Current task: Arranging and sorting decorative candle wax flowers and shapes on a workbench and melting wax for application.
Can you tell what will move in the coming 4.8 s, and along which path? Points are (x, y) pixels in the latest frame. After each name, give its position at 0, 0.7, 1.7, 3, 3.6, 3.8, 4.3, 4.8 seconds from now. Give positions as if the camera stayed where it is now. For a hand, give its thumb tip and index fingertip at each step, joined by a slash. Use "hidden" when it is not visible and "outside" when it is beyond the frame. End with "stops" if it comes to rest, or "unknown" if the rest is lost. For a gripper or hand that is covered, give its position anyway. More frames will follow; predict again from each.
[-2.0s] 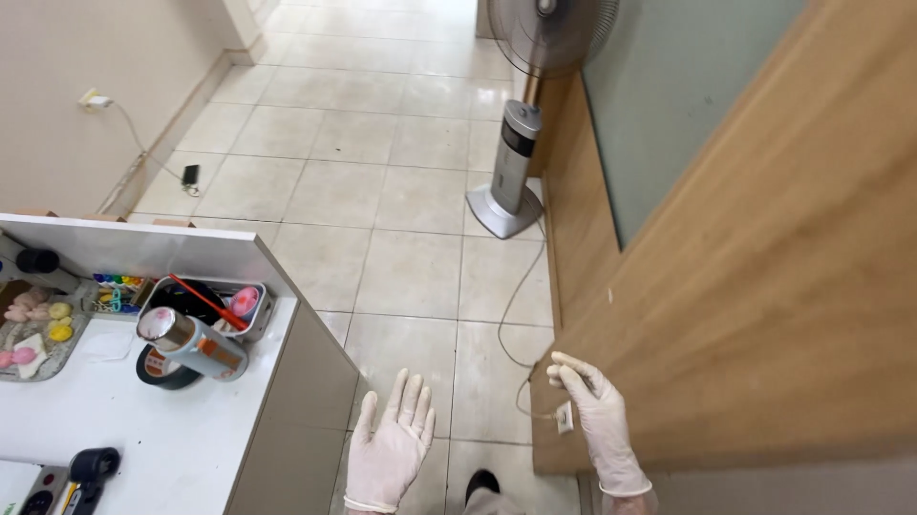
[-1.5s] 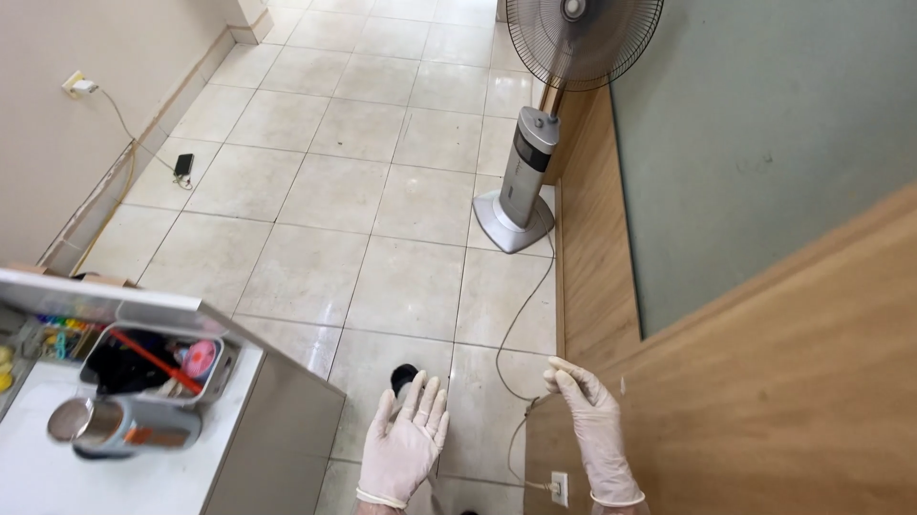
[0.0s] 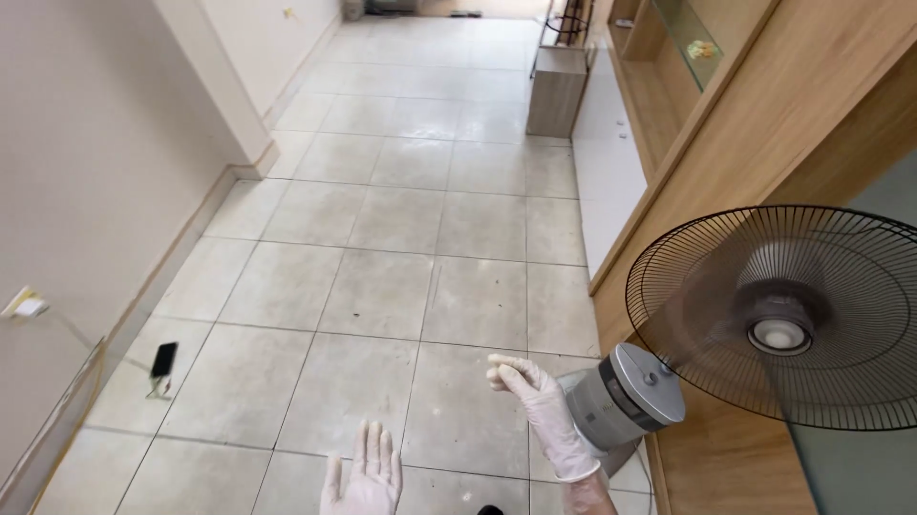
wax succulent flower wreath: (702, 50) (702, 50) (702, 50) (626, 51) (581, 74) (570, 81) (545, 111) (413, 116)
left hand: (334, 450)/(363, 424) (410, 223)/(431, 217) (458, 122)/(475, 122) (591, 40)/(603, 47) (587, 37)/(594, 45) (572, 50)/(585, 61) (563, 72)/(558, 76) (436, 115)/(406, 114)
right hand: (505, 368)/(494, 359) (534, 173)/(531, 172) (581, 96)/(596, 91) (600, 32)/(643, 4) (559, 47)/(607, 18) (551, 60)/(596, 35) (521, 66)/(555, 70) (412, 92)/(381, 96)

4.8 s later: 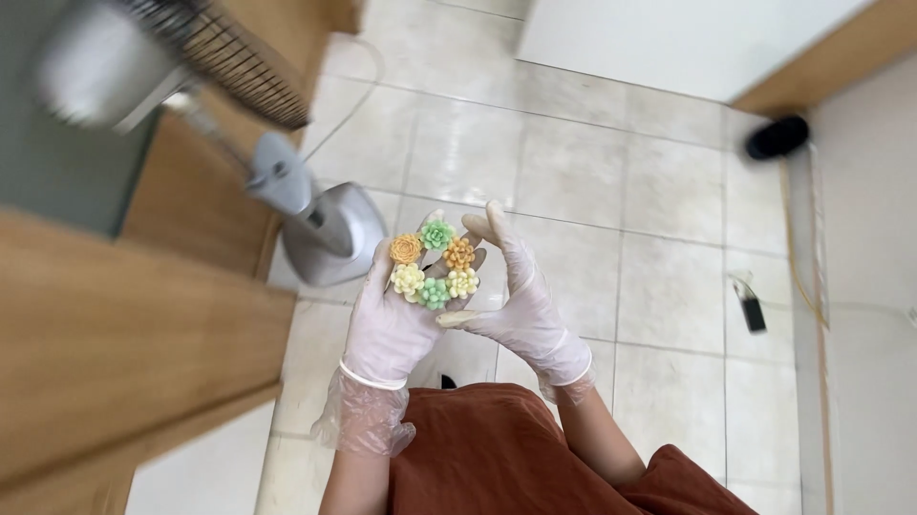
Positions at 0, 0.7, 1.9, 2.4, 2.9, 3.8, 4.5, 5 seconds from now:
wax succulent flower wreath: (433, 265) (688, 34) outside outside outside outside outside outside
left hand: (383, 241)/(444, 217) (609, 73)/(656, 65) outside outside outside outside outside outside
right hand: (440, 329)/(496, 200) (627, 118)/(692, 30) outside outside outside outside outside outside

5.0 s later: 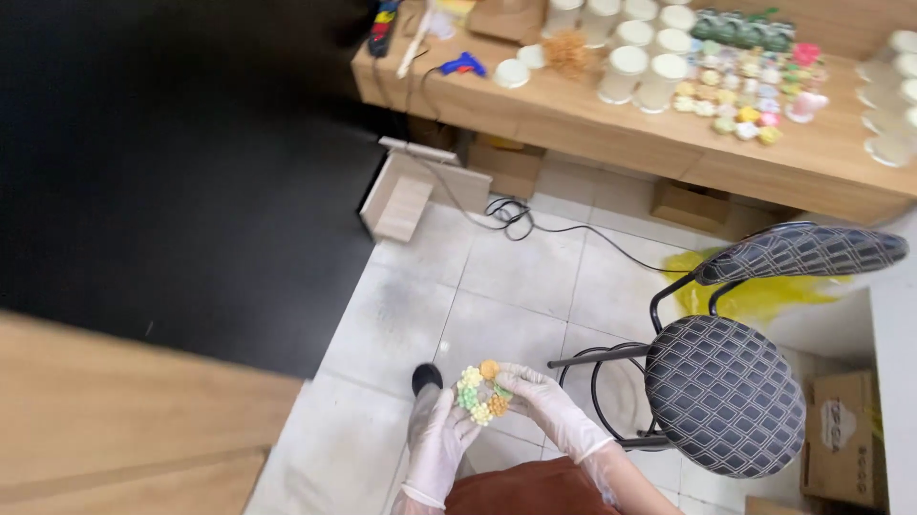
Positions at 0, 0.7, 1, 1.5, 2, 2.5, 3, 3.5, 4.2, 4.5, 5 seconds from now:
wax succulent flower wreath: (483, 392) (445, 259) (468, 224) (576, 135) (663, 132) (707, 105) (740, 118) (755, 138) (747, 136) (750, 136) (755, 140)
left hand: (441, 388)/(464, 381) (402, 243)/(434, 249) (429, 205)/(455, 216) (548, 113)/(566, 130) (638, 112)/(649, 139) (688, 94)/(706, 114) (722, 80)/(723, 109) (706, 97)/(706, 122) (716, 99)/(712, 125) (713, 104)/(711, 129) (708, 103)/(710, 125)
right hand: (503, 375)/(492, 372) (466, 248)/(459, 250) (491, 213)/(481, 219) (601, 124)/(592, 129) (645, 107)/(688, 133) (690, 79)/(748, 97) (727, 104)/(748, 120) (741, 140)/(775, 130) (731, 141)/(767, 124) (736, 147)/(769, 125) (746, 151)/(773, 130)

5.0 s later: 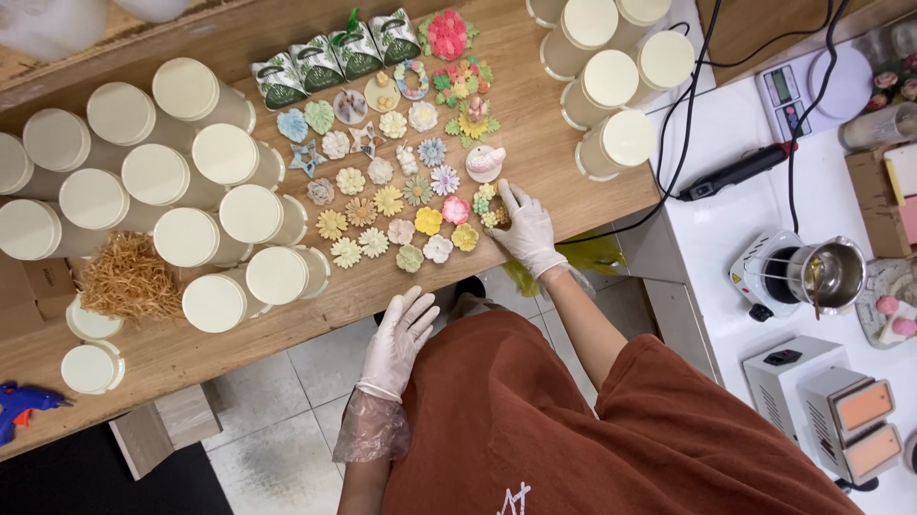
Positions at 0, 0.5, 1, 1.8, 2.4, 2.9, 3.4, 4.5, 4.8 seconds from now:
wax succulent flower wreath: (490, 205) (474, 192) stops
clear cylindrical container with cream lid: (285, 275) (285, 275) (285, 275) (285, 275) (285, 275) (285, 275) (285, 275) (241, 295) (236, 296)
left hand: (394, 299)/(420, 288) (392, 294)/(419, 284) (390, 288)/(417, 277) (395, 313)/(427, 306) (368, 322)/(403, 324) (368, 331)/(401, 331) (295, 358)/(329, 352) (273, 335)/(315, 323) (274, 329)/(314, 317)
right hand: (489, 232)/(503, 180) (495, 246)/(506, 187) (502, 258)/(519, 211) (498, 288)/(509, 246) (600, 507)/(613, 494) (589, 454)/(602, 439) (270, 335)/(244, 294) (254, 323)/(242, 285) (231, 299)/(229, 258)

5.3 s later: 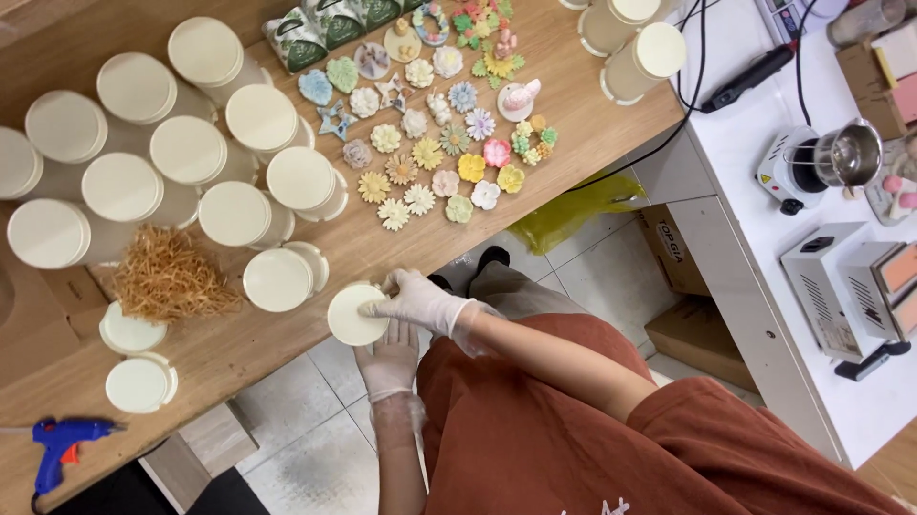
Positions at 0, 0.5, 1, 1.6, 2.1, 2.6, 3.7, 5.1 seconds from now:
clear cylindrical container with cream lid: (360, 313) (424, 288) (600, 115) outside hidden hidden outside outside
clear cylindrical container with cream lid: (284, 278) (284, 278) (284, 278) (284, 278) (284, 278) (284, 278) (324, 273) (485, 264)
left hand: (353, 328)/(385, 308) (377, 305)/(390, 272) (530, 188)/(535, 178) (541, 164)/(533, 162) (542, 147)/(530, 150) (545, 144)/(535, 147) (296, 342)/(296, 346) (416, 286)/(430, 266)
right hand: (365, 312)/(385, 291) (447, 279)/(432, 262) (647, 113)/(597, 112) outside outside outside (344, 264)/(352, 236) (520, 247)/(486, 234)

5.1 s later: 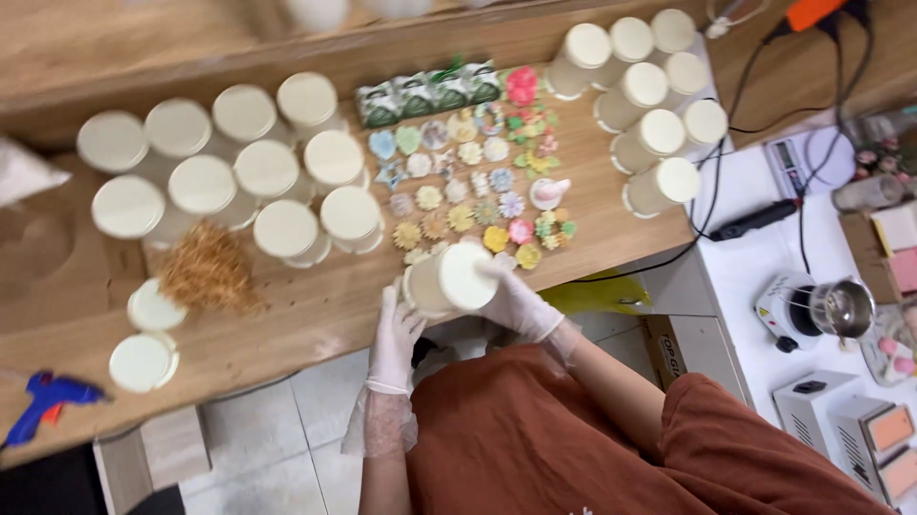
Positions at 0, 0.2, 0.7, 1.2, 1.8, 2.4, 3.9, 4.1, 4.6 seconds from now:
clear cylindrical container with cream lid: (451, 280) (565, 200) (571, 104) (537, 80) (553, 71) (573, 99) stops
clear cylindrical container with cream lid: (352, 219) (352, 219) (352, 219) (352, 219) (352, 219) (340, 220) (393, 334) (500, 265) (593, 154)
left hand: (383, 295)/(402, 281) (433, 269)/(448, 264) (483, 258)/(490, 261) (508, 213)/(511, 218) (496, 218)/(504, 219) (323, 297)/(334, 289) (343, 328)/(366, 309) (452, 257)/(456, 252) (529, 217)/(527, 216)
right hand: (483, 264)/(457, 255) (601, 198)/(570, 194) (594, 88)/(582, 113) (559, 66)/(548, 99) (580, 57)/(565, 88) (370, 206)/(379, 192) (415, 331)/(402, 269) (544, 252)/(520, 223) (623, 131)/(606, 154)

